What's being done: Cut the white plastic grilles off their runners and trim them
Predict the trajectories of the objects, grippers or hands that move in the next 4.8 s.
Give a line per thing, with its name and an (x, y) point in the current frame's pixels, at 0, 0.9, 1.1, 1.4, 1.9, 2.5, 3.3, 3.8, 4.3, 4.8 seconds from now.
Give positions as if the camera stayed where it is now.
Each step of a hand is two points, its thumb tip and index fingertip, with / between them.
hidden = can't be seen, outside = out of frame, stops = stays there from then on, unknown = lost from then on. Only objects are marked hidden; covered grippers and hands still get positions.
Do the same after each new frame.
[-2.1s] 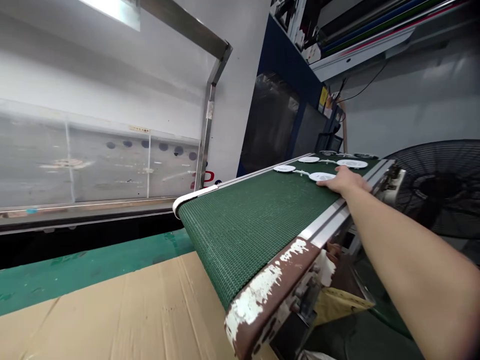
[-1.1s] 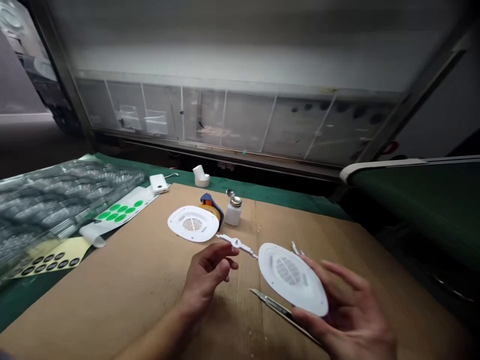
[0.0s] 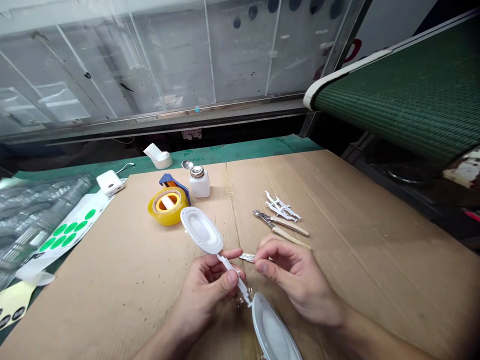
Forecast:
white plastic grille: (275, 332) (262, 308) (263, 308) (266, 308) (245, 249) (248, 252) (250, 254) (245, 240) (258, 265) (267, 273)
white plastic grille: (202, 229) (192, 226) (192, 225) (192, 226) (144, 246) (146, 241) (144, 244) (138, 249) (149, 248) (157, 255)
white plastic runner: (236, 279) (222, 258) (223, 259) (225, 260) (191, 243) (193, 243) (192, 245) (190, 243) (207, 255) (219, 263)
left hand: (239, 271)/(241, 253) (221, 245)/(223, 241) (222, 246)/(224, 243) (224, 247)/(226, 245) (191, 242)/(188, 235) (192, 242)/(189, 234) (189, 245)/(186, 238) (189, 245)/(185, 238) (205, 252)/(203, 248) (216, 262)/(215, 258)
right hand: (253, 262)/(256, 268) (325, 215)/(317, 207) (323, 216)/(315, 209) (334, 211)/(325, 223) (272, 228)/(265, 229) (276, 232)/(271, 241) (279, 230)/(271, 240) (264, 260)/(256, 223) (259, 262)/(259, 222) (255, 261)/(252, 250)

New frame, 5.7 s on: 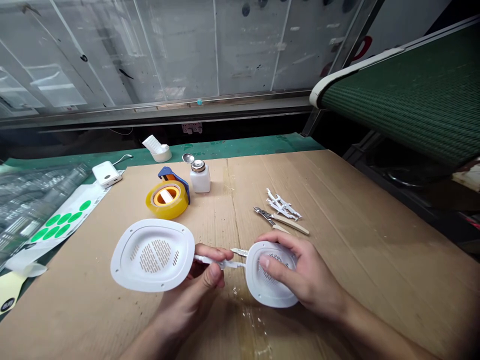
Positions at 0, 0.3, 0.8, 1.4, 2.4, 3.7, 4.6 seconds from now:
white plastic grille: (273, 274) (272, 277) (273, 270) (293, 264) (213, 145) (304, 184) (317, 203)
white plastic grille: (153, 255) (154, 251) (163, 248) (191, 262) (167, 236) (195, 250) (200, 251)
white plastic runner: (223, 263) (221, 263) (222, 256) (236, 258) (185, 196) (226, 229) (232, 235)
cream-handled cutting pliers: (277, 221) (277, 221) (277, 221) (277, 221) (260, 239) (243, 284) (244, 281)
left hand: (217, 266)/(217, 259) (218, 262)/(219, 257) (221, 265)/(223, 236) (191, 273)/(207, 233) (194, 239)/(175, 213) (230, 288)/(199, 226) (234, 289)/(203, 227)
right hand: (259, 256)/(255, 249) (255, 251)/(254, 251) (261, 249)/(261, 241) (276, 238)/(271, 237) (278, 248)/(260, 260) (250, 317)/(236, 302) (247, 307)/(234, 295)

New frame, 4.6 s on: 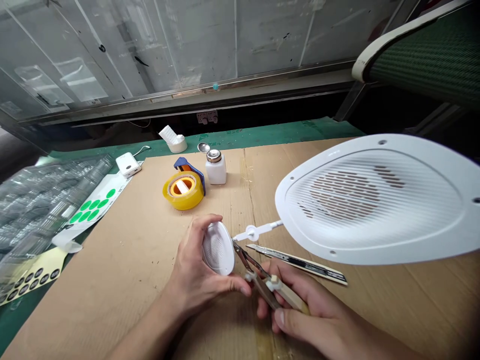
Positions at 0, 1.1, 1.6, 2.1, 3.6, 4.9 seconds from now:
white plastic grille: (367, 200) (360, 208) (371, 232) (242, 240) (220, 240) (233, 254)
white plastic grille: (217, 248) (221, 251) (222, 263) (127, 296) (149, 262) (149, 262)
white plastic runner: (253, 232) (254, 235) (261, 245) (203, 264) (243, 219) (284, 256)
cream-handled cutting pliers: (264, 281) (265, 282) (261, 293) (199, 305) (277, 275) (277, 291)
left hand: (253, 289)/(220, 220) (257, 289)/(224, 223) (249, 300)/(228, 229) (157, 301)/(151, 250) (242, 256)/(225, 211) (257, 280)/(238, 219)
right hand: (269, 311)/(253, 294) (264, 309)/(261, 298) (266, 275)/(251, 305) (166, 332)/(193, 331) (273, 300)/(257, 287) (269, 308)/(248, 269)

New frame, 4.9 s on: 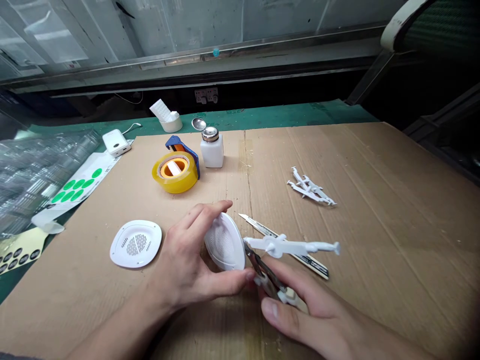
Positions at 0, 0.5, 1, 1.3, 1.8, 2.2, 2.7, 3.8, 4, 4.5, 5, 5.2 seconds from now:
white plastic grille: (224, 242) (225, 242) (225, 243) (224, 240) (218, 228) (190, 198) (219, 112) (113, 256) (141, 260) (202, 270) (189, 257) (192, 254)
white plastic grille: (136, 243) (136, 243) (136, 243) (136, 243) (136, 243) (136, 243) (136, 243) (140, 255) (153, 235) (217, 238) (214, 242) (218, 240)
white plastic runner: (281, 246) (282, 242) (278, 232) (267, 224) (210, 240) (176, 208) (330, 208) stops
cream-handled cutting pliers: (270, 281) (274, 283) (270, 278) (268, 272) (299, 237) (364, 206) (402, 178) (283, 223) (287, 219) stops
cream and black utility knife: (287, 247) (287, 247) (287, 247) (287, 247) (287, 247) (287, 247) (287, 247) (287, 247) (257, 235) (294, 227) (312, 248) (316, 250)
left hand: (249, 270)/(232, 204) (250, 270)/(233, 201) (249, 266)/(233, 201) (248, 262)/(233, 203) (242, 252)/(224, 193) (173, 170)/(198, 172) (179, 51)/(231, 82) (121, 295)/(165, 222) (109, 205)/(193, 201) (197, 205)/(238, 207) (193, 209)/(231, 201) (193, 210)/(223, 199)
right hand: (260, 300)/(240, 256) (263, 312)/(243, 286) (252, 288)/(249, 295) (248, 282)/(248, 290) (279, 252)/(275, 252) (323, 209)/(323, 208) (353, 184)/(352, 184) (274, 230)/(275, 216) (264, 245)/(259, 238) (296, 228)/(286, 219) (295, 215)/(287, 219) (302, 211)/(287, 217)

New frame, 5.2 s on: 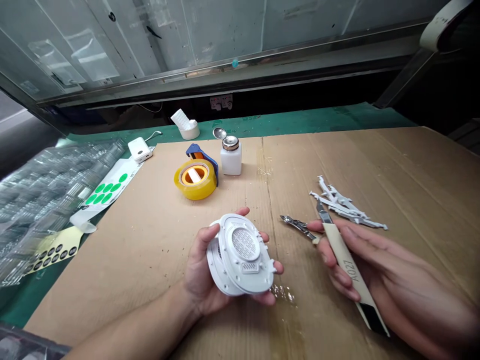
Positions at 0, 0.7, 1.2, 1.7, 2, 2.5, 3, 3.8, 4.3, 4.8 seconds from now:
white plastic grille: (221, 265) (229, 255) (230, 257) (235, 259) (232, 257) hidden hidden (264, 281) (267, 280) (268, 282)
white plastic grille: (245, 252) (246, 237) (250, 240) (254, 244) (254, 242) (241, 266) (247, 278) (272, 345) (270, 340) (266, 340)
cream and black utility knife: (350, 269) (340, 294) (316, 309) (315, 321) (336, 319) (390, 279) (379, 274) (366, 288) (364, 291) (361, 291)
left hand: (220, 220)/(246, 208) (224, 222)/(229, 211) (230, 227)/(226, 216) (237, 234)/(230, 215) (231, 232)/(228, 210) (216, 225)/(256, 224) (225, 233)/(269, 237) (257, 278)/(317, 359) (261, 276)/(324, 355) (262, 276)/(318, 349)
right hand: (337, 228)/(316, 231) (320, 289)/(303, 307) (296, 311)/(285, 332) (301, 343)/(274, 316) (346, 351)/(305, 329) (372, 253)/(366, 241) (399, 247)/(375, 263) (321, 321)/(317, 300) (316, 317)/(324, 308) (312, 317)/(322, 308)

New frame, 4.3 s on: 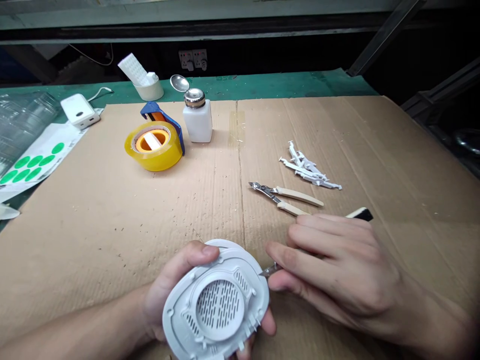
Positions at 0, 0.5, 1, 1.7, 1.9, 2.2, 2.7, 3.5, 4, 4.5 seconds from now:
white plastic grille: (223, 246) (226, 247) (228, 249) (235, 253) (233, 258) (178, 239) (156, 268) (195, 282) (197, 284) (195, 301)
white plastic grille: (217, 306) (215, 305) (216, 308) (219, 318) (217, 330) (199, 238) (145, 231) stops
cream and black utility knife: (315, 243) (311, 243) (304, 245) (291, 253) (303, 233) (308, 211) (312, 203) (334, 186) (342, 184) (304, 206)
left hand: (217, 242)/(273, 305) (219, 243)/(268, 301) (221, 248)/(269, 303) (232, 252)/(271, 330) (227, 261)/(266, 326) (196, 253)/(197, 229) (114, 299)/(214, 228) (196, 218)/(251, 260) (201, 221)/(252, 263) (204, 216)/(256, 302)
right hand: (269, 273)/(278, 263) (266, 274)/(277, 263) (259, 274)/(274, 268) (251, 266)/(269, 252) (269, 225)/(283, 241) (292, 202)/(300, 219) (298, 195)/(304, 204) (320, 186)/(321, 154) (316, 185)/(324, 154) (279, 221)/(276, 192)

